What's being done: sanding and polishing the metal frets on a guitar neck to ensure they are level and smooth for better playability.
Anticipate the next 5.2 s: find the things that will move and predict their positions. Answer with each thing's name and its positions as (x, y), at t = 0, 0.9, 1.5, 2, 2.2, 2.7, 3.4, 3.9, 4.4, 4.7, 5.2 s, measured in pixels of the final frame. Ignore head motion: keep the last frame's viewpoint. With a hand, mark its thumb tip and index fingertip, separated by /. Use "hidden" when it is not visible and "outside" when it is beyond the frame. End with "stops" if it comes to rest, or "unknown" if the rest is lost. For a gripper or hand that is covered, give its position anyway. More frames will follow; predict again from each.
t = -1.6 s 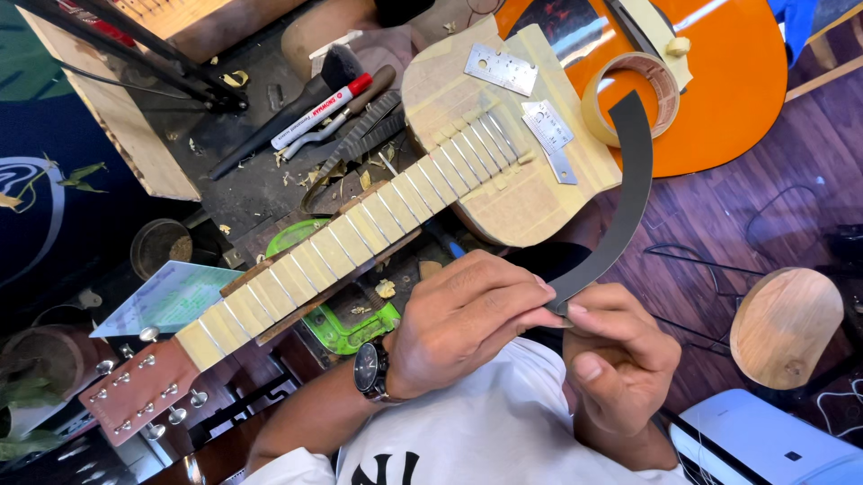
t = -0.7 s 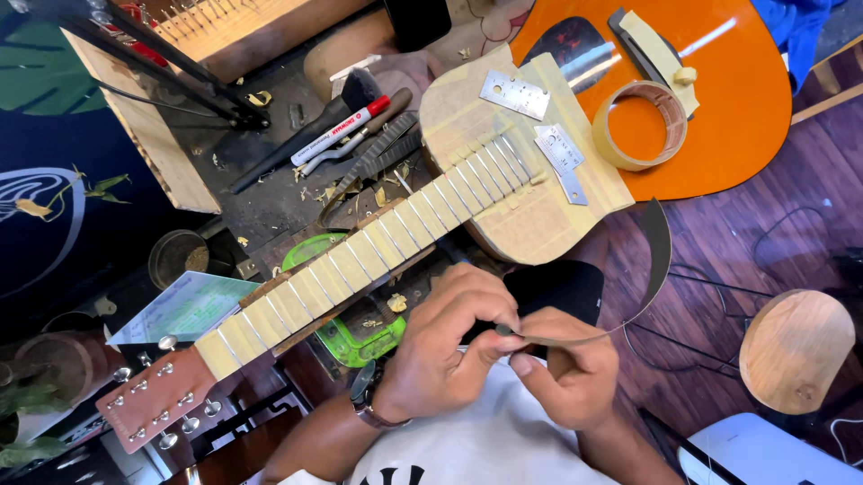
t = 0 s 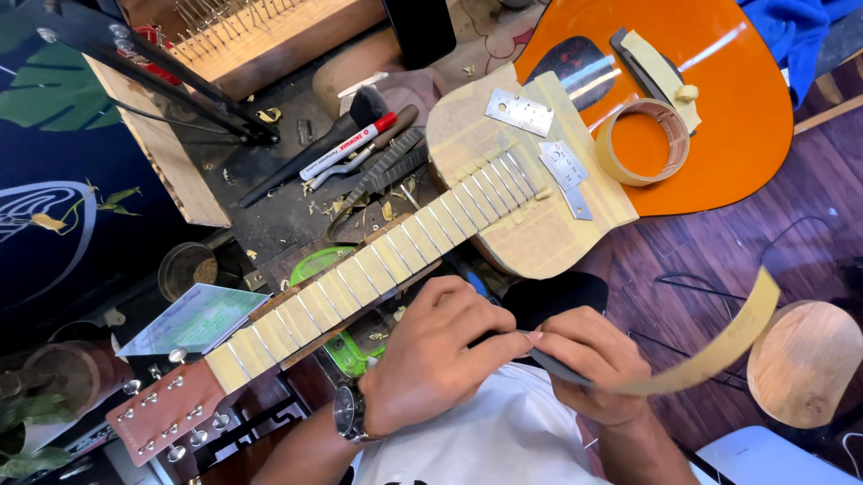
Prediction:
strip of 400-grit sandpaper: (667, 379) (635, 348) (679, 179) (661, 181) (604, 112) (647, 191) (587, 111) (590, 125) (572, 122) (659, 178) (659, 180)
left hand: (519, 336)/(526, 339) (484, 316)/(486, 299) (436, 231)/(407, 211) (450, 233)/(409, 208) (450, 233)/(409, 208) (448, 228)/(409, 207) (448, 230)/(409, 208) (475, 251)/(407, 204) (469, 244)/(408, 207) stops
right hand: (545, 352)/(534, 340) (519, 304)/(513, 290) (538, 202)/(543, 196) (531, 196)/(535, 190) (514, 167)/(514, 168) (534, 197)/(535, 194) (513, 166)/(518, 167) (513, 169)/(523, 174) (518, 171)/(524, 179) (530, 192)/(531, 193) (528, 190)/(531, 188)

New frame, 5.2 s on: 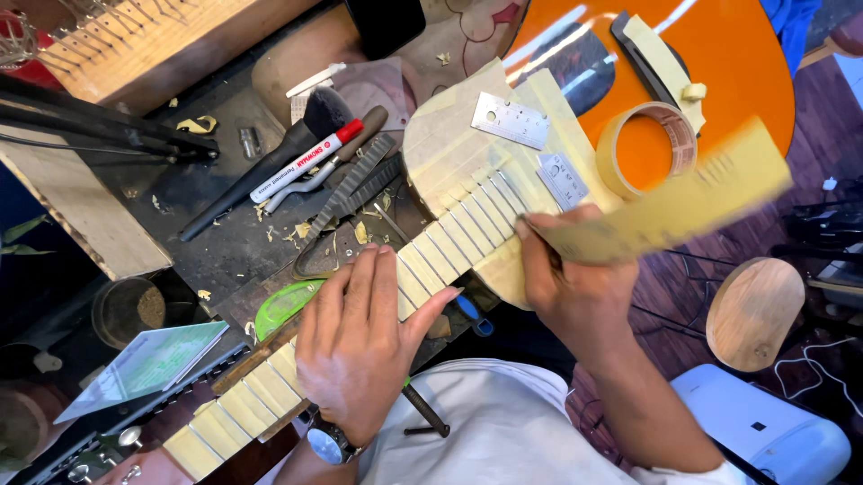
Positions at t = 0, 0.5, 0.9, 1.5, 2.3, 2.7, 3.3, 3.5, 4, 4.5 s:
strip of 400-grit sandpaper: (670, 213) (682, 231) (617, 137) (661, 226) (692, 225) (644, 182) (633, 179) (537, 88) (579, 114) (582, 172)
right hand: (521, 218)/(524, 216) (523, 221)/(526, 219) (517, 211)/(519, 210) (523, 220)/(526, 235) (546, 238)/(548, 239) (528, 227)/(529, 223) (524, 216)/(524, 217) (490, 176)/(505, 188) (503, 194)/(512, 202) (519, 217)/(520, 219)

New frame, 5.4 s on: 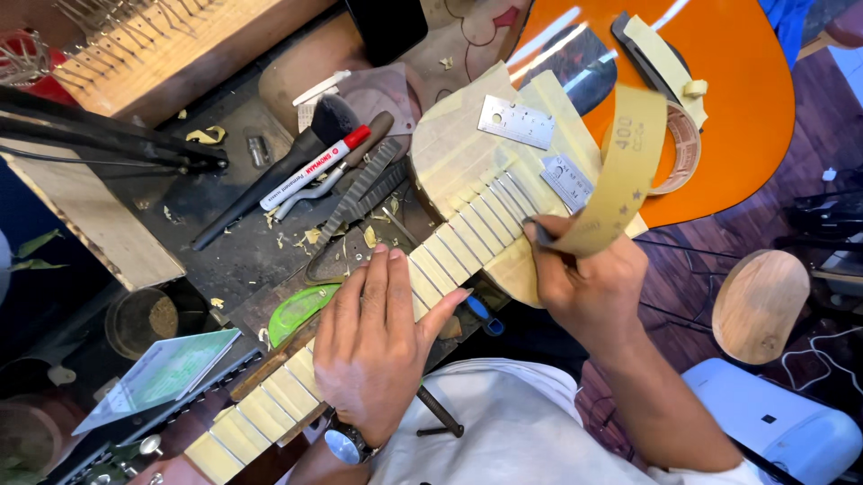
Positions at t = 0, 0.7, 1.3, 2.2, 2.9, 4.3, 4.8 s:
strip of 400-grit sandpaper: (622, 182) (591, 122) (617, 143) (634, 183) (592, 144) (539, 100) (593, 146)
right hand: (531, 219)/(534, 215) (521, 204)/(515, 205) (518, 202)/(524, 207) (537, 228)/(544, 224) (519, 201)/(527, 202) (505, 187)/(513, 186) (524, 212)/(533, 214)

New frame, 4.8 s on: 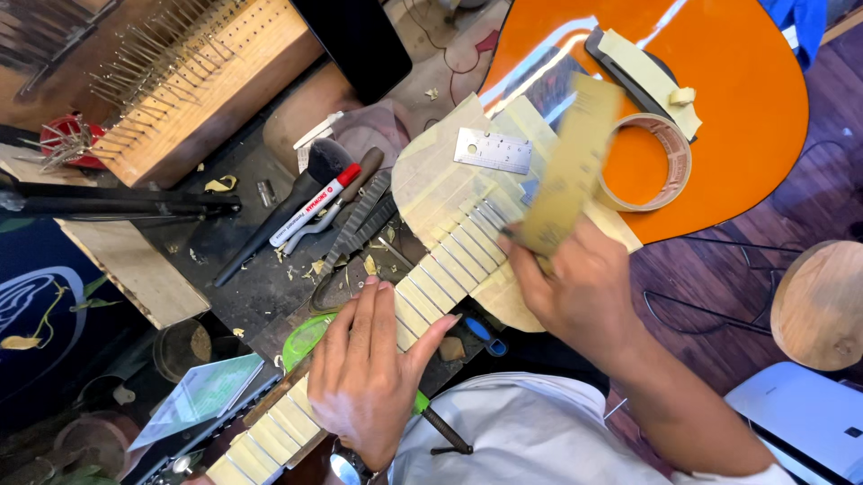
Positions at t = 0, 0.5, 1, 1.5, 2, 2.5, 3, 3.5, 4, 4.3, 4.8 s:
strip of 400-grit sandpaper: (570, 168) (615, 208) (619, 207) (620, 202) (620, 195) (539, 144) (598, 175) (688, 249) (693, 262) (682, 262) (666, 251)
right hand: (507, 238)/(517, 239) (540, 263)/(547, 259) (529, 249)/(534, 248) (517, 248)/(528, 247) (515, 251)/(526, 250) (497, 229)/(504, 231) (514, 246)/(512, 246) (569, 268)/(581, 263) (579, 283)/(585, 276) (593, 291)/(591, 281) (560, 276)/(569, 275)

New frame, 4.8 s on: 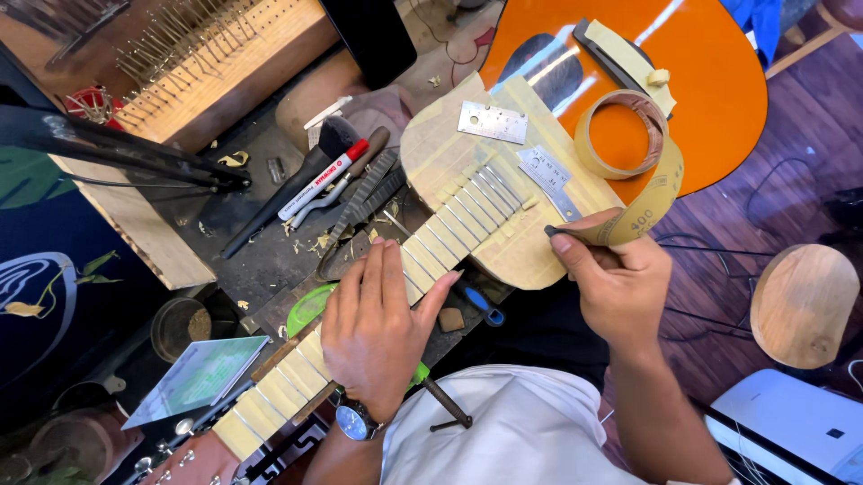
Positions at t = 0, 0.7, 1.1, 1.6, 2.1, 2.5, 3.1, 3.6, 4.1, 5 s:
strip of 400-grit sandpaper: (651, 205) (609, 139) (585, 148) (579, 150) (637, 142) (609, 158) (579, 145) (598, 166) (578, 148) (567, 109)
right hand: (557, 234)/(565, 234) (528, 198)/(528, 198) (522, 199)/(526, 203) (541, 212)/(547, 218) (547, 199)/(549, 192) (530, 200)/(537, 196) (520, 192)/(525, 197) (529, 202)/(535, 208) (516, 193)/(533, 208) (501, 171)/(515, 180)

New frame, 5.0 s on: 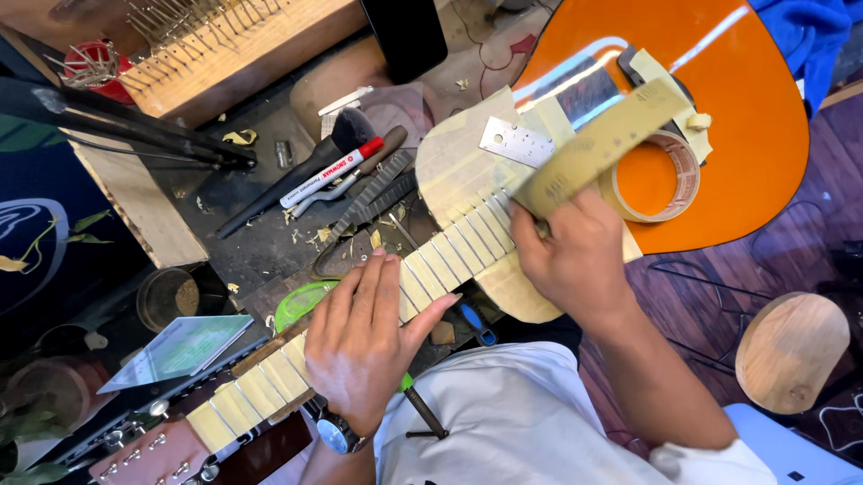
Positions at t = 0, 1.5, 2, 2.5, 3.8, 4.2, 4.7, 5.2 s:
strip of 400-grit sandpaper: (596, 145) (709, 249) (719, 264) (705, 261) (602, 182) (550, 115) (597, 144) (664, 209)
right hand: (516, 198)/(528, 210) (582, 256)/(593, 252) (603, 275)/(612, 259) (595, 280)/(608, 273) (533, 214)/(576, 263) (507, 191)/(518, 197) (519, 208)/(524, 210) (559, 240)/(563, 234)

